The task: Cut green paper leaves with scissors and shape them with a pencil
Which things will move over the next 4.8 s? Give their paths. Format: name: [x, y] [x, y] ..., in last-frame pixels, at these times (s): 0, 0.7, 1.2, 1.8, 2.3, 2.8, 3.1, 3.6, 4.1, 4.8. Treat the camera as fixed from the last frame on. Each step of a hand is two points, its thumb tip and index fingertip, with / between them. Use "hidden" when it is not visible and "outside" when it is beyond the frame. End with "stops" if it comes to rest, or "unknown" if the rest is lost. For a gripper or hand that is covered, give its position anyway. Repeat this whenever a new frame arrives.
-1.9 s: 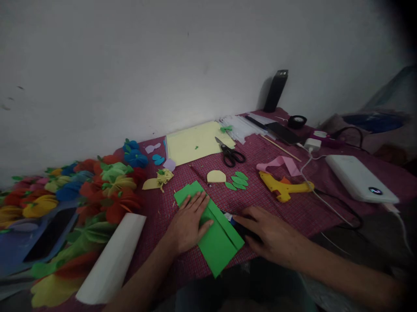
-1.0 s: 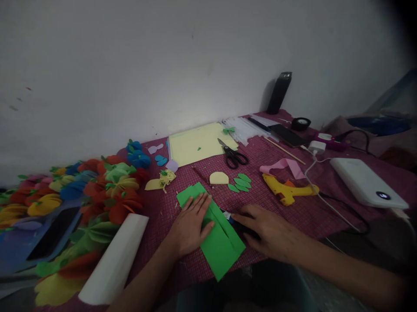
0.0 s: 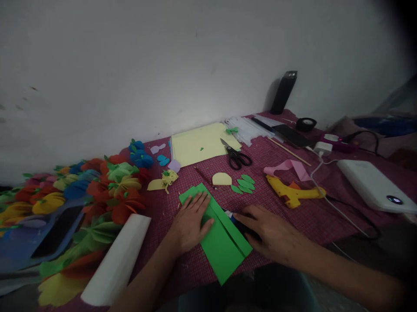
blue and black utility knife: [239, 223] [236, 219] [231, 214] [229, 212] [227, 209] [223, 204] [223, 203] [222, 200] [221, 199] [218, 196]
left hand: [213, 220]/[212, 197] [213, 220]/[212, 197] [213, 221]/[212, 196] [205, 208]/[207, 190] [204, 209]/[206, 189] unknown
right hand: [247, 232]/[230, 216] [243, 227]/[229, 212] [237, 221]/[223, 207] [234, 219]/[222, 207] [235, 216]/[222, 203] [229, 211]/[217, 200] [229, 210]/[217, 199] [227, 207]/[216, 197] [227, 206]/[216, 196] [224, 202]/[216, 194]

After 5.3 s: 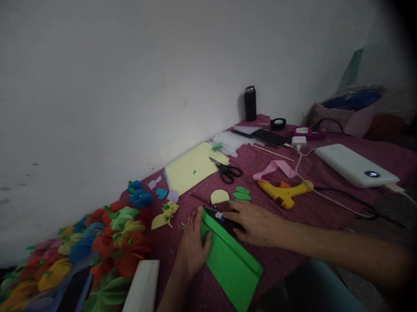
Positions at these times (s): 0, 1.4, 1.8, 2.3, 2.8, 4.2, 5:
narrow green paper strip: [231, 242] [233, 239] [226, 214] [187, 218] [194, 233] [195, 231] [217, 252]
left hand: [207, 232]/[201, 209] [201, 237]/[208, 228] [203, 236]/[209, 232] [189, 217]/[194, 211] [186, 220]/[193, 210] [200, 225]/[199, 207] [221, 243]/[211, 210]

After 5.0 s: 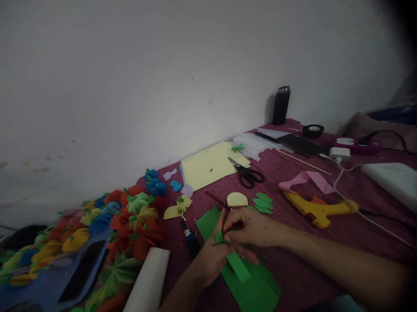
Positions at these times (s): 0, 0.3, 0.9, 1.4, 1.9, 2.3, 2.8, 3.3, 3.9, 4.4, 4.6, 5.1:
narrow green paper strip: [233, 257] [232, 259] [225, 227] [228, 237] [226, 241] [227, 241] [227, 241] [230, 229] [230, 216] [234, 221] [231, 234] [231, 240]
left hand: [240, 249]/[228, 211] [239, 252]/[244, 227] [230, 230]/[228, 220] [231, 232]/[233, 232] [231, 236]/[234, 235] [234, 238]/[236, 238] [230, 231]/[231, 234] [235, 232]/[237, 235] [232, 229]/[235, 232] [235, 238]/[237, 222] [229, 228]/[233, 231] [231, 231]/[232, 246]
right hand: [226, 240]/[226, 246] [228, 240]/[221, 235] [224, 222]/[227, 223] [225, 214]/[233, 221] [226, 221]/[234, 227] [226, 220]/[234, 228] [227, 224]/[229, 226] [230, 212]/[238, 219] [230, 201]/[231, 206] [232, 203]/[236, 210] [229, 220]/[234, 226] [227, 213]/[241, 221]

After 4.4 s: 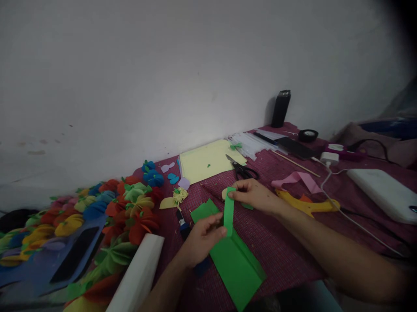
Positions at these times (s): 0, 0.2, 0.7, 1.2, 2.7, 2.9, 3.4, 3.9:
narrow green paper strip: [229, 211] [225, 223] [225, 228] [223, 224] [202, 215] [202, 215] [211, 220] [212, 215]
left hand: [228, 226]/[231, 213] [223, 217]/[226, 221] [225, 220]/[225, 234] [225, 218]/[225, 228] [195, 204]/[197, 211] [201, 207]/[202, 216] [210, 212]/[212, 222] [212, 213]/[216, 221]
right hand: [228, 195]/[230, 202] [224, 210]/[228, 216] [222, 203]/[235, 212] [222, 213]/[229, 218] [227, 226]/[223, 226] [225, 227]/[211, 233] [215, 225]/[216, 227] [216, 216]/[220, 218]

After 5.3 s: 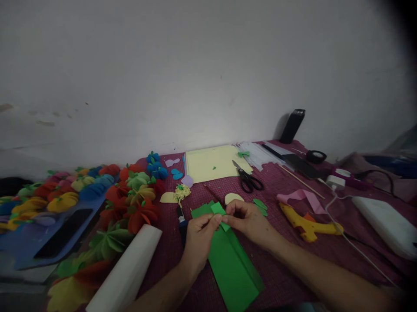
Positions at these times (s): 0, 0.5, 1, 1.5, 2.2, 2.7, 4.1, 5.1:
narrow green paper strip: [222, 217] [227, 221] [221, 216] [217, 217] [215, 214] [214, 210] [208, 211] [212, 217]
black scissors: [245, 177] [245, 177] [245, 177] [245, 177] [245, 177] [245, 177] hidden [221, 185]
left hand: [220, 216]/[220, 230] [226, 220]/[223, 235] [223, 217]/[218, 226] [219, 214]/[214, 225] [218, 213]/[214, 222] [220, 212]/[218, 217] [214, 212]/[212, 211] [210, 211]/[217, 221]
right hand: [222, 217]/[228, 217] [226, 215]/[230, 220] [223, 219]/[224, 224] [220, 224]/[229, 233] [217, 225]/[223, 236] [215, 221]/[218, 233] unknown

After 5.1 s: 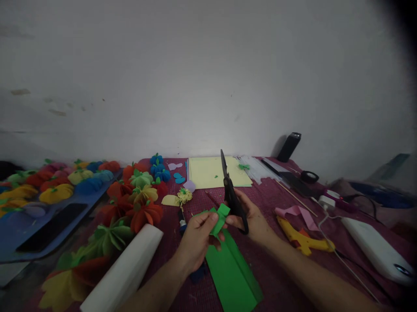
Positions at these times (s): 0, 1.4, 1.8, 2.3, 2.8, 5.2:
narrow green paper strip: [220, 220] [213, 217] [209, 209] [207, 209] [206, 212] [217, 216]
black scissors: [229, 191] [254, 230] [234, 207] [220, 203] [233, 206] hidden
left hand: [220, 213]/[223, 224] [215, 211]/[219, 217] [210, 208]/[213, 212] [209, 208]/[211, 208] [208, 209]/[208, 210] [219, 216]/[214, 217]
right hand: [227, 219]/[227, 192] [263, 252]/[249, 229] [218, 229]/[225, 208] [209, 223]/[214, 206] [230, 222]/[226, 207] unknown

